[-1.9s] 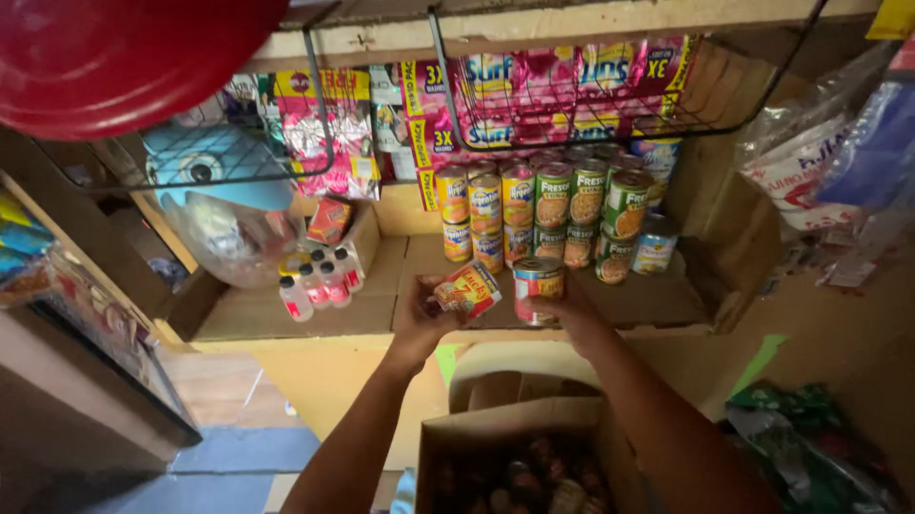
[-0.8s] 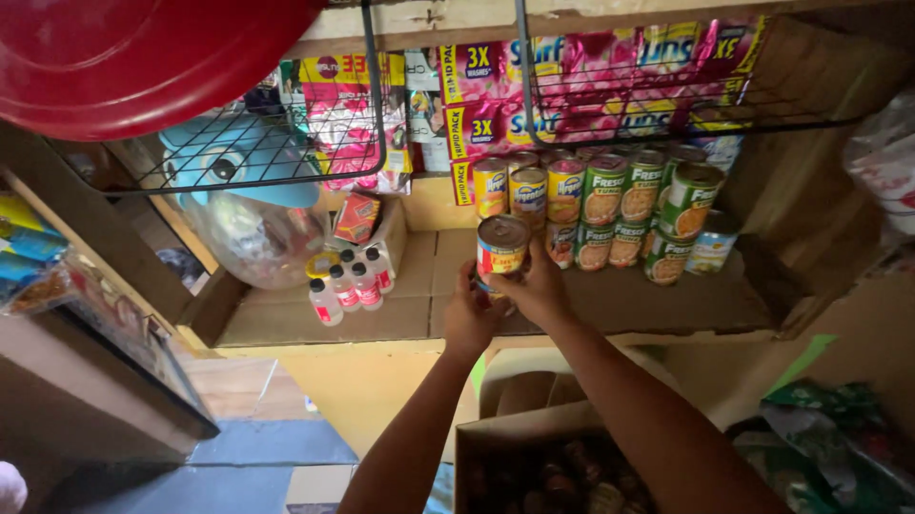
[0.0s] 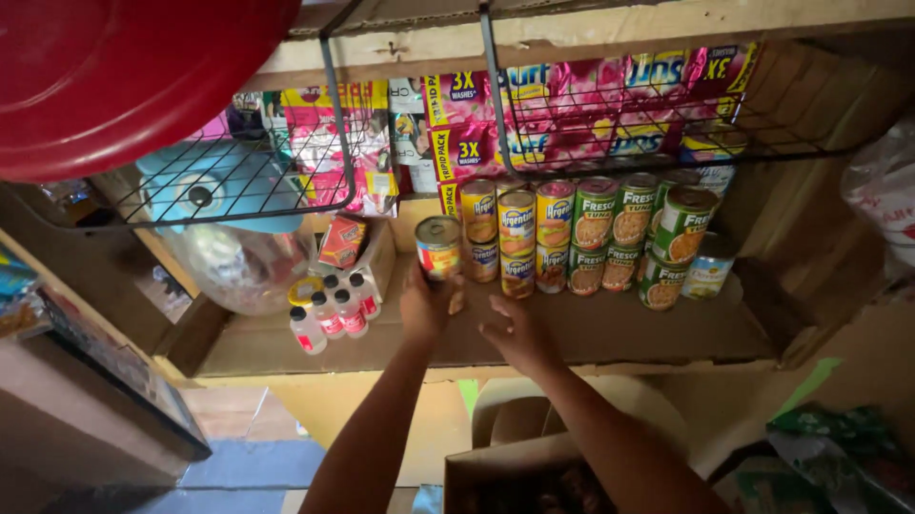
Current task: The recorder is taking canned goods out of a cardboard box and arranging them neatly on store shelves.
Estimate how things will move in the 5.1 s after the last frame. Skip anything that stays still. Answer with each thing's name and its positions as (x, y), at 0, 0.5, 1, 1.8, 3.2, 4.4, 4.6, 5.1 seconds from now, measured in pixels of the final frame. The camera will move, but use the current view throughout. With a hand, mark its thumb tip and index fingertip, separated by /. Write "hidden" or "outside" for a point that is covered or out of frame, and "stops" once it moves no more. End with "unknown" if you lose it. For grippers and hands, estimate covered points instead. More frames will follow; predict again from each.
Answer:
short red and yellow Lucky 7 can: (449, 293) (457, 262) (464, 258) hidden hidden (433, 261) stops
short red and yellow Lucky 7 can: (439, 247) (446, 220) (454, 219) hidden hidden (425, 221) stops
short red and yellow Lucky 7 can: hidden hidden hidden hidden hidden (533, 453) (526, 409) (474, 306)
short red and yellow Lucky 7 can: hidden hidden hidden hidden outside (590, 454) (587, 393) (541, 298)
left hand: (456, 276)/(430, 258) (460, 249)/(431, 229) (452, 255)/(425, 237) outside (527, 471)/(518, 462) (529, 495)/(505, 434) (525, 444)/(507, 388) (504, 335)/(456, 295)
right hand: (481, 327)/(494, 297) (466, 317)/(475, 286) (488, 324)/(493, 297) outside/(608, 504) outside (584, 462)/(578, 439) (579, 402)/(580, 370) (515, 317)/(566, 275)

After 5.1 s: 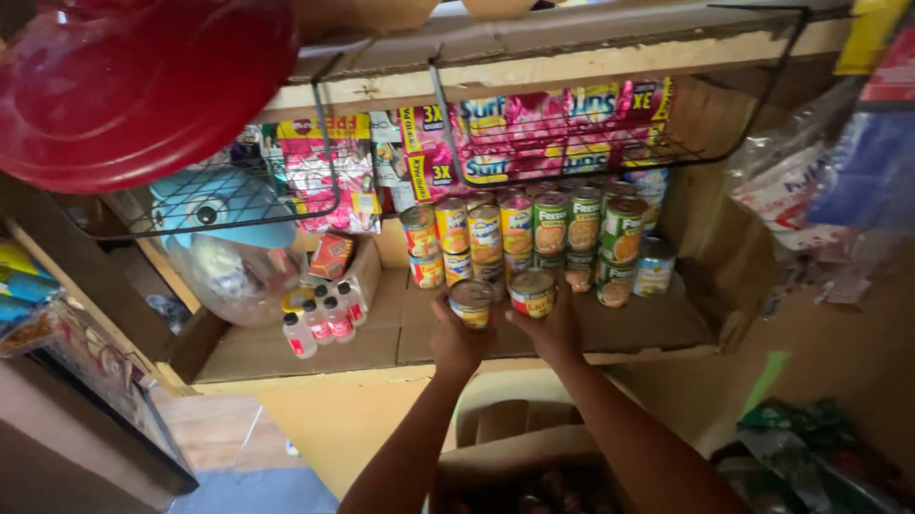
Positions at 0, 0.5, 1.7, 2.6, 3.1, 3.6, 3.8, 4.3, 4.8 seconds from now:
short red and yellow Lucky 7 can: (470, 304) (474, 305) (442, 317) (400, 280) (396, 269) hidden hidden hidden hidden
short red and yellow Lucky 7 can: (532, 294) (538, 290) (433, 271) (390, 242) (389, 236) hidden hidden hidden hidden
left hand: (499, 329)/(454, 295) (493, 329)/(455, 301) (445, 314)/(423, 286) (417, 266)/(367, 260) (406, 257)/(370, 257) (433, 303)/(429, 305) (540, 448)/(536, 412) (559, 496)/(537, 469) outside
right hand: (508, 313)/(554, 273) (528, 317)/(543, 288) (434, 302)/(445, 272) (449, 323)/(455, 303) (453, 321)/(458, 310) (503, 333)/(491, 315) (568, 408)/(554, 396) (606, 513)/(600, 483) outside/(590, 480)

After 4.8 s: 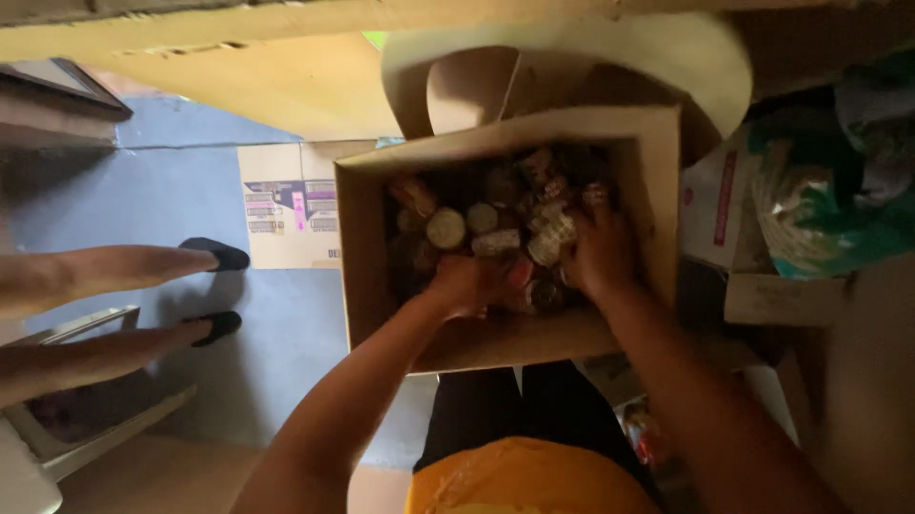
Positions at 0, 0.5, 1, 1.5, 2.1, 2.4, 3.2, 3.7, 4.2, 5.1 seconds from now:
short red and yellow Lucky 7 can: hidden hidden hidden hidden (454, 205) (314, 9) outside outside outside outside
left hand: (502, 282)/(483, 279) (470, 281)/(469, 257) (479, 260)/(476, 229) (475, 239)/(476, 207) (457, 230)/(449, 165) (310, 54)/outside outside outside outside outside
right hand: (564, 247)/(565, 209) (502, 298)/(489, 269) (512, 283)/(520, 279) (513, 284)/(504, 266) (460, 233)/(466, 158) (306, 94)/outside outside outside outside outside

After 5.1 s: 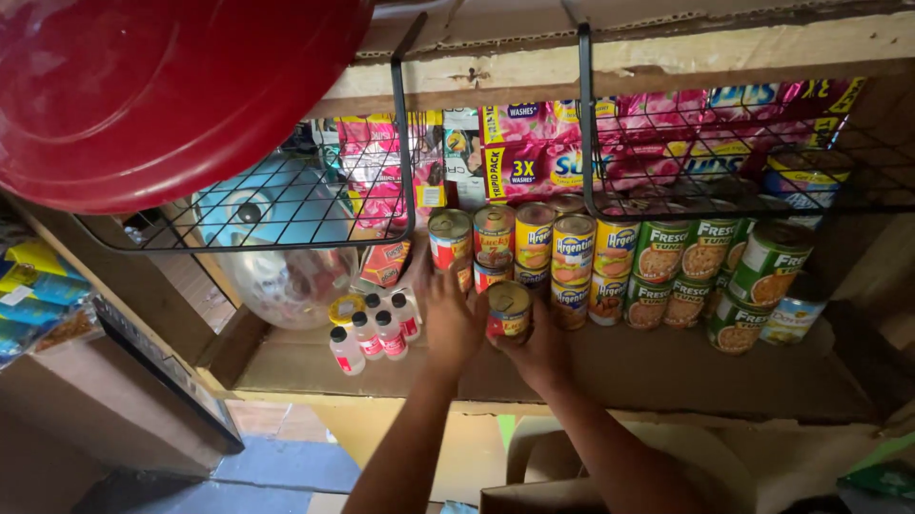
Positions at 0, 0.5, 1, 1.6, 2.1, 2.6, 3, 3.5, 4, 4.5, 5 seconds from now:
short red and yellow Lucky 7 can: (450, 240) (450, 240) (450, 293) (433, 226) (455, 233) (441, 238) (447, 244) stops
short red and yellow Lucky 7 can: (508, 313) (508, 308) (507, 314) (503, 310) (508, 314) (482, 227) (464, 204) (453, 196) (452, 203) stops
left hand: (484, 294)/(452, 258) (484, 307)/(479, 301) (467, 331)/(452, 289) (452, 235)/(434, 213) (461, 238)/(433, 207) (450, 242)/(425, 208) (457, 248)/(424, 216) (453, 247)/(429, 215) (461, 250)/(426, 213) (459, 248)/(423, 212) (459, 245)/(423, 227)
right hand: (489, 335)/(516, 291) (492, 334)/(518, 292) (492, 338)/(518, 294) (488, 336)/(514, 291) (492, 337)/(519, 293) (473, 256)/(499, 217) (465, 228)/(489, 163) (449, 225)/(467, 169) (450, 238)/(471, 166) (455, 239)/(467, 174) (459, 239)/(464, 182)

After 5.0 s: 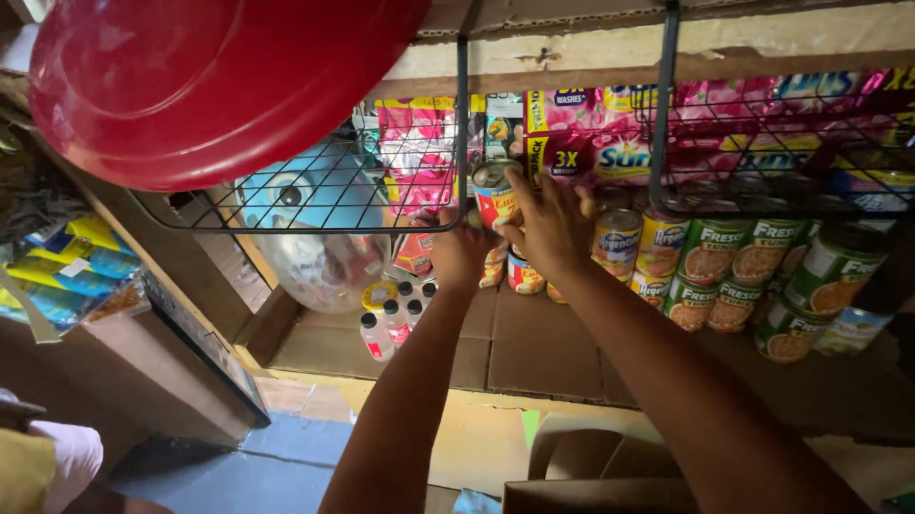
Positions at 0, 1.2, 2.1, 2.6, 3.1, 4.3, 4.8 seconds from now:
short red and yellow Lucky 7 can: (486, 240) (490, 239) (528, 219) stops
short red and yellow Lucky 7 can: (497, 194) (494, 185) (531, 168) stops
left hand: (499, 237)/(463, 217) (498, 235)/(480, 206) (573, 423)/(566, 394) outside outside outside outside/(651, 505)
right hand: (501, 231)/(511, 171) (499, 209)/(500, 159) (580, 419)/(585, 382) outside outside outside outside

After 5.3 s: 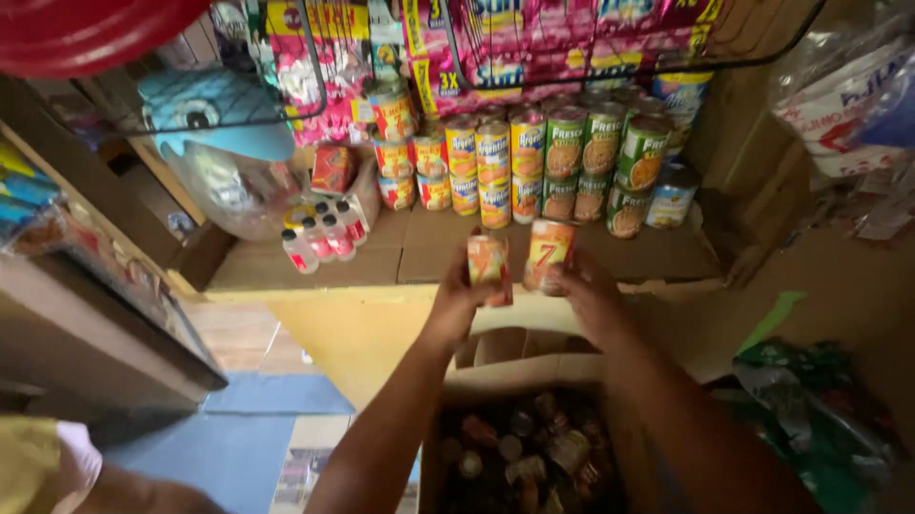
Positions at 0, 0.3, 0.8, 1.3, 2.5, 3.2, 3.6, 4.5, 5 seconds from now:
slim orange Lucky 7 can: (489, 270) (477, 227) (468, 228) (420, 239) (388, 221) (406, 207) hidden hidden hidden
slim orange Lucky 7 can: (548, 257) (556, 235) (552, 236) (502, 205) (381, 173) (401, 183) hidden hidden hidden
small red-labelled can: hidden hidden hidden hidden hidden hidden hidden (576, 420) (552, 434)
left hand: (497, 287)/(479, 233) (493, 252)/(469, 201) (470, 252)/(436, 213) (428, 235)/(401, 204) (393, 230)/(365, 200) (424, 253)/(412, 231) (513, 409)/(511, 389) (498, 404)/(490, 400) (500, 394)/(496, 394)
right hand: (555, 268)/(548, 259) (551, 250)/(552, 230) (535, 254)/(557, 226) (487, 233)/(497, 204) (386, 202)/(399, 174) (458, 244)/(471, 212) (534, 407)/(529, 390) (571, 437)/(560, 408) (547, 444)/(538, 430)

